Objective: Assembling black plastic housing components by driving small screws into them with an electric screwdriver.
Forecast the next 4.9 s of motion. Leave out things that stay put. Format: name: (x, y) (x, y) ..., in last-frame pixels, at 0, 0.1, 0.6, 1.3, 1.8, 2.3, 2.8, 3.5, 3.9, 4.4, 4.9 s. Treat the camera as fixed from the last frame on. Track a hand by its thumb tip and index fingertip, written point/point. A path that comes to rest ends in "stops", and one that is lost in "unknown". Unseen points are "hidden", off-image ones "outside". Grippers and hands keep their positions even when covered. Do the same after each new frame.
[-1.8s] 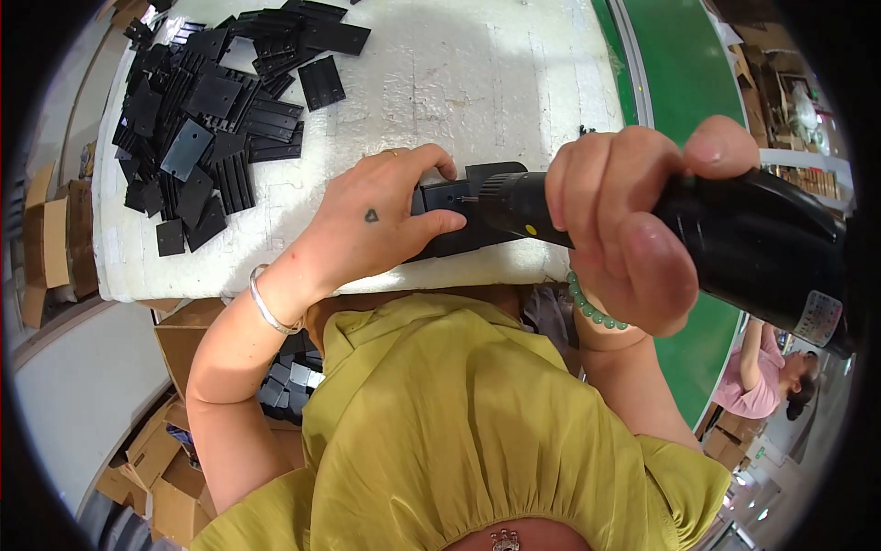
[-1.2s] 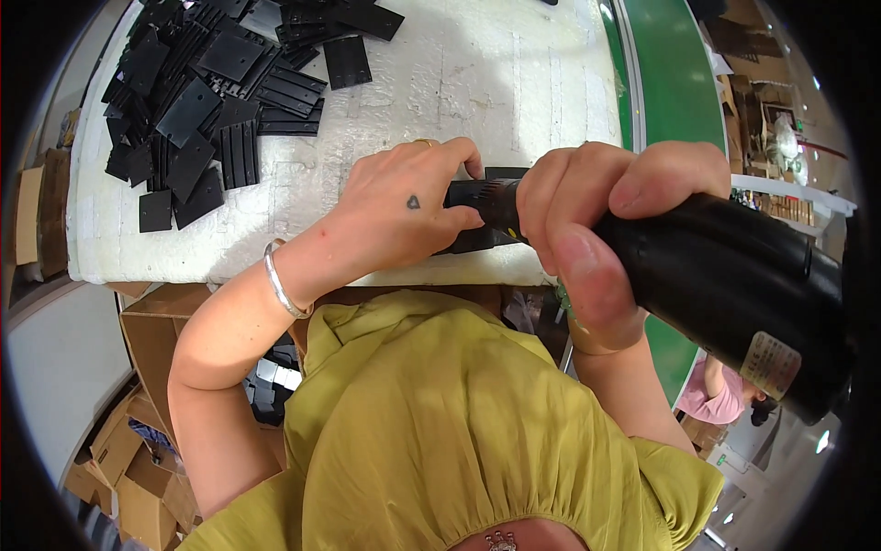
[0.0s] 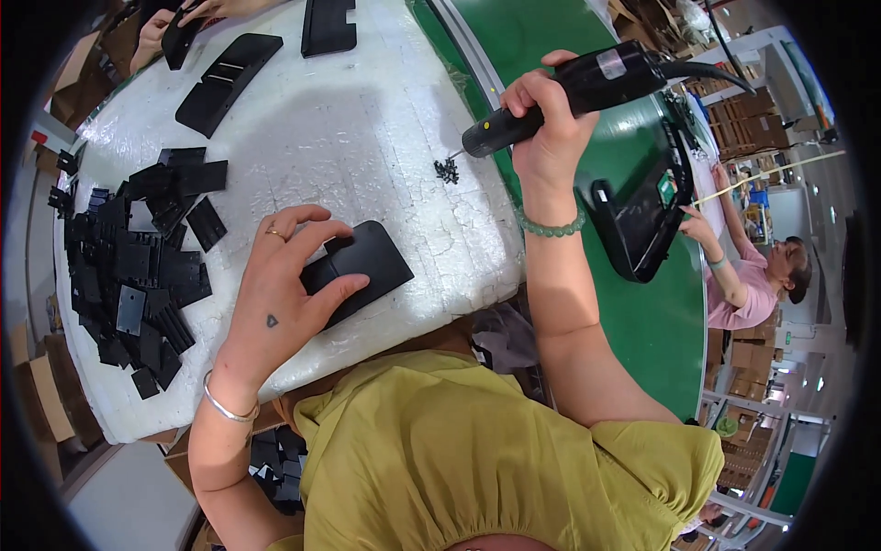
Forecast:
black electric screwdriver: (571, 94) (582, 101) (648, 186) (490, 298) (368, 385) (356, 404) (341, 395) (453, 369) (505, 362) (637, 263) (618, 215)
black plastic housing: (340, 275) (346, 276) (352, 295) (328, 292) stops
black plastic housing: (329, 25) (329, 25) (329, 25) (329, 25) (329, 25) (329, 25) (329, 25) (329, 25) (329, 25) (238, 79) (301, 186)
left hand: (354, 282)/(342, 236) (363, 264)/(351, 222) (443, 190)/(438, 175) (303, 268)/(293, 261) (319, 277)/(287, 279) (321, 279)/(291, 279) (322, 274)/(292, 273) (265, 263)/(293, 264) (283, 270)/(311, 271) (256, 118)/(203, 80) (271, 234)/(258, 167)
right hand: (530, 76)/(547, 59) (551, 81)/(569, 62) (677, 186)/(708, 115) (537, 359)/(597, 252) (363, 412)/(366, 355) (348, 445)/(357, 406) (334, 430)/(339, 388) (554, 498)/(699, 436) (609, 494)/(729, 409) (709, 324)/(763, 257) (681, 253)/(720, 190)

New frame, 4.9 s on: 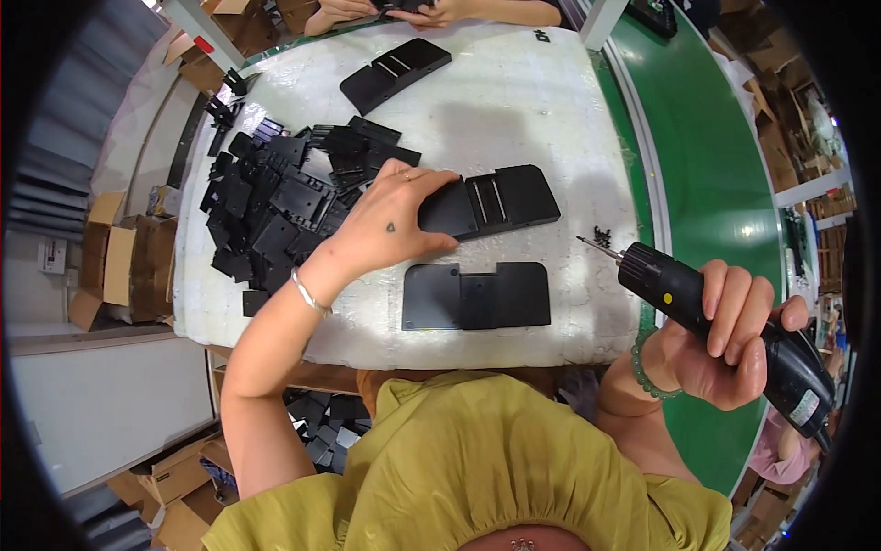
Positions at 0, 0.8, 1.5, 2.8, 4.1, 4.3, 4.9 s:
black electric screwdriver: (723, 320) (717, 308) hidden (592, 144) (707, 198) (698, 195) (721, 218)
black plastic housing: (482, 204) (482, 207) (487, 214) (491, 225) (493, 229) (498, 226) (453, 216)
small black plastic plate: hidden (436, 144) (483, 211) (487, 221) (487, 229) (493, 230) hidden
left hand: (441, 233)/(448, 172) (433, 158)/(438, 123) (473, 210)/(480, 180) (499, 224)/(487, 195) (489, 199)/(479, 158) (512, 206)/(510, 177) (577, 227)/(576, 210)
right hand: (752, 358)/(788, 321) (747, 338)/(781, 301) unknown

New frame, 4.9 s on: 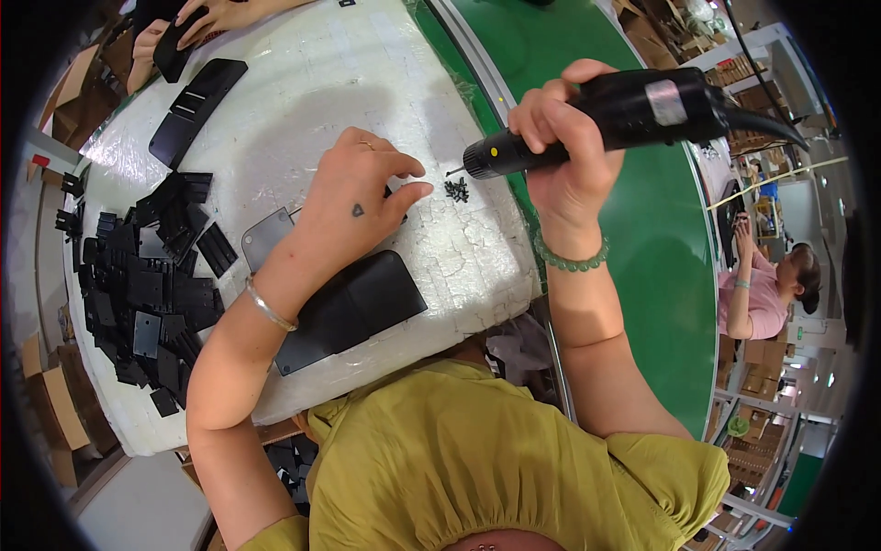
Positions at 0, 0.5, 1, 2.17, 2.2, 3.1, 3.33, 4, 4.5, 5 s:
black electric screwdriver: (592, 121) (643, 200) (526, 228) (323, 262) (322, 258) (501, 139) (563, 232) (504, 250) (458, 215) (468, 228)
black plastic housing: (348, 311) (348, 311) (348, 311) (348, 311) (348, 311) (348, 311) (348, 311) (348, 311) (329, 283) (292, 259)
black plastic housing: (282, 237) (282, 237) (282, 237) (317, 233) (317, 232) (283, 227) (317, 319) (334, 299) (371, 221) (369, 302)
small black plastic plate: hidden hidden (321, 243) (336, 219) (336, 218) hidden hidden (338, 295) (375, 286) (431, 272)
left hand: (421, 190)/(414, 171) (443, 202)/(442, 193) (327, 204)/(321, 149) (336, 231)/(308, 202) (336, 230)/(308, 200) (305, 224)/(309, 145) (156, 250)/(243, 211) (295, 323)/(309, 314) (289, 342)/(314, 294) (268, 330)/(308, 263)
right hand: (550, 106)/(565, 71) (647, 200)/(675, 122) (524, 239)/(549, 111) (292, 285)/(303, 214) (291, 283)/(301, 213) (366, 236)/(398, 101) (429, 310)/(444, 186) (465, 266)/(458, 217) (402, 291)/(386, 225) (447, 324)/(382, 246)

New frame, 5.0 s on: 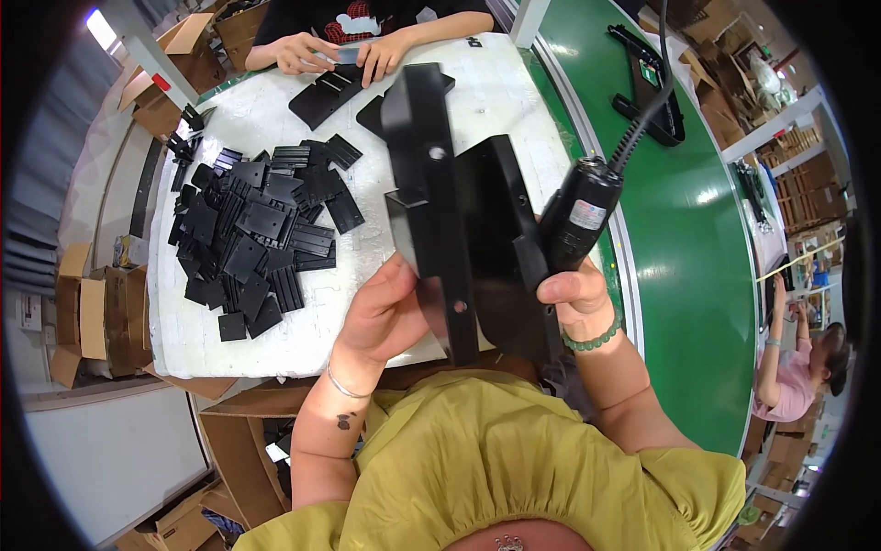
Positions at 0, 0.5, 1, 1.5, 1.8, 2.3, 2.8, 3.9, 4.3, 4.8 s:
black electric screwdriver: (575, 220) (677, 206) (523, 232) (644, 207) (699, 225) (658, 170) (685, 198) (655, 208) (669, 215) (660, 214)
black plastic housing: (434, 220) (248, 266) (287, 469) hidden hidden hidden hidden hidden hidden hidden
black plastic housing: (507, 248) (597, 238) (300, 428) hidden hidden hidden hidden hidden hidden hidden
small black plastic plate: (537, 259) (602, 246) hidden hidden hidden hidden hidden hidden hidden hidden
black plastic housing: (379, 114) (379, 114) (379, 114) (379, 114) (402, 98) (462, 282) (448, 289) stops
left hand: (399, 267)/(446, 227) (277, 311)/(320, 302) (281, 482)/(279, 460) (362, 217)/(351, 190) (413, 126)/(387, 79) (428, 322)/(460, 258) (529, 222)/(529, 196) (524, 223)/(527, 204) (315, 139)/(316, 131) (308, 179)/(308, 158)
right hand: (548, 290)/(511, 224) (650, 301)/(588, 219) (516, 257)/(476, 194) (636, 215)/(612, 151) (696, 217)/(696, 162) (635, 154)/(641, 135) (689, 187)/(691, 144) (683, 211)/(691, 148) (704, 231)/(713, 168) (688, 225)/(694, 166)

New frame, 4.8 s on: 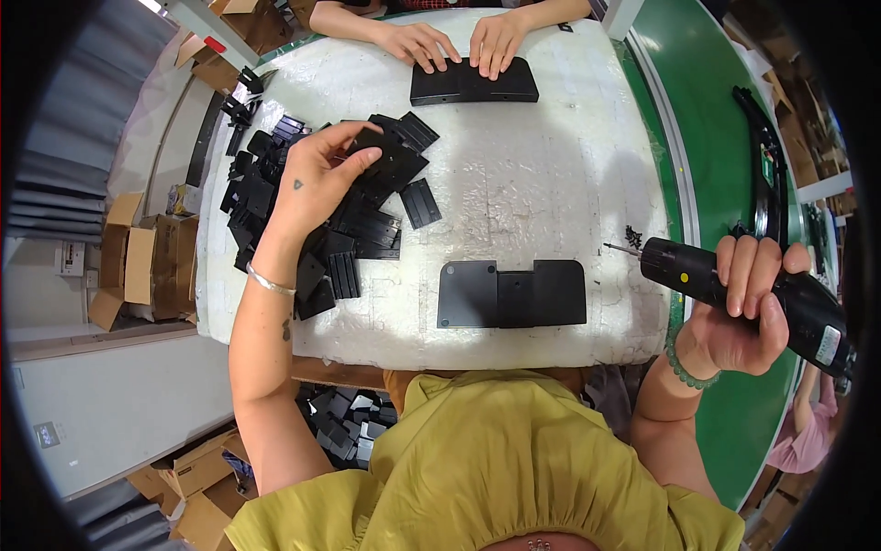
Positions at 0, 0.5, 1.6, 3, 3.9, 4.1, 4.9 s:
black electric screwdriver: (747, 289) (721, 304) (644, 304) (712, 294) (719, 378) (708, 387) (705, 410)
black plastic housing: (512, 295) (512, 295) (524, 297) (528, 296) (489, 288) stops
small black plastic plate: (372, 149) (473, 248) (473, 200) stops
left hand: (379, 161)/(380, 137) (460, 248)/(474, 211) (529, 300)/(516, 267) (527, 299)/(517, 265) (582, 314)/(584, 305) (571, 314)/(567, 309) (564, 320)/(564, 311)
right hand: (770, 310)/(792, 249) (767, 334)/(790, 270) (613, 300)/(620, 220) (699, 278)/(715, 243) (738, 421)/(775, 376) (715, 432)/(758, 388) (724, 481)/(772, 447)

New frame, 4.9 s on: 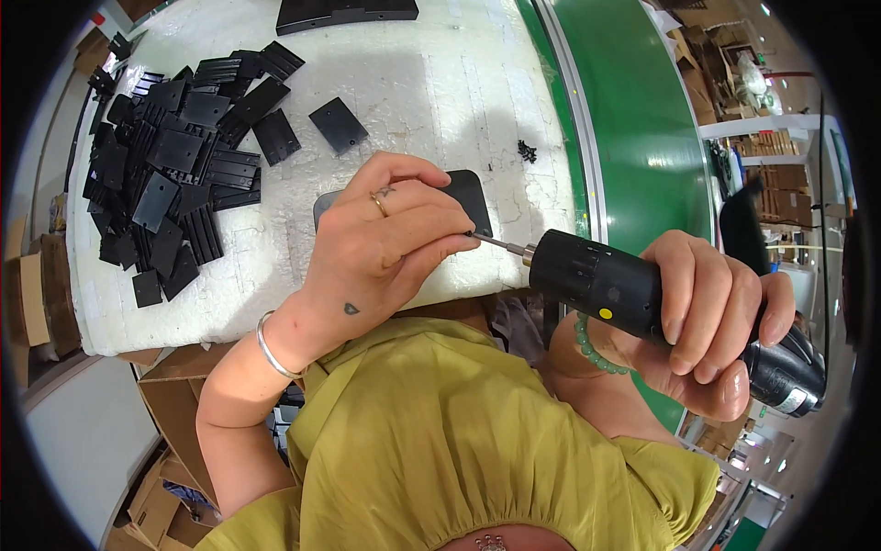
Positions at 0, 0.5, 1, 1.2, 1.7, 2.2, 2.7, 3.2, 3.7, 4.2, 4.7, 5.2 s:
black electric screwdriver: (674, 310) (666, 312) (589, 284) (565, 288) (524, 310) (629, 206) (633, 204) (633, 154) (666, 187) (705, 260) (701, 240) (707, 241)
black plastic housing: (447, 204) (447, 204) (447, 204) (404, 223) (400, 223) (381, 135) (490, 228) (449, 50) (460, 74) stops
left hand: (461, 239)/(460, 225) (451, 255)/(462, 236) (410, 225)/(388, 156) (411, 231)/(386, 187) (412, 230)/(388, 190) (402, 179)/(373, 127) (261, 132)/(364, 119) (401, 36)/(416, 26) (478, 179)/(501, 160) (504, 200)/(509, 184) outside (360, 11)/(346, 1)
right hand: (725, 385)/(769, 337) (713, 382)/(758, 326) (575, 310)/(610, 227) (532, 309)/(576, 242) (454, 335)/(507, 284) (598, 227)/(624, 127) (535, 263)/(550, 175) (614, 117)/(621, 100) (668, 161)/(681, 127) (724, 291)/(765, 244) (702, 238)/(726, 197) (691, 225)/(713, 198)

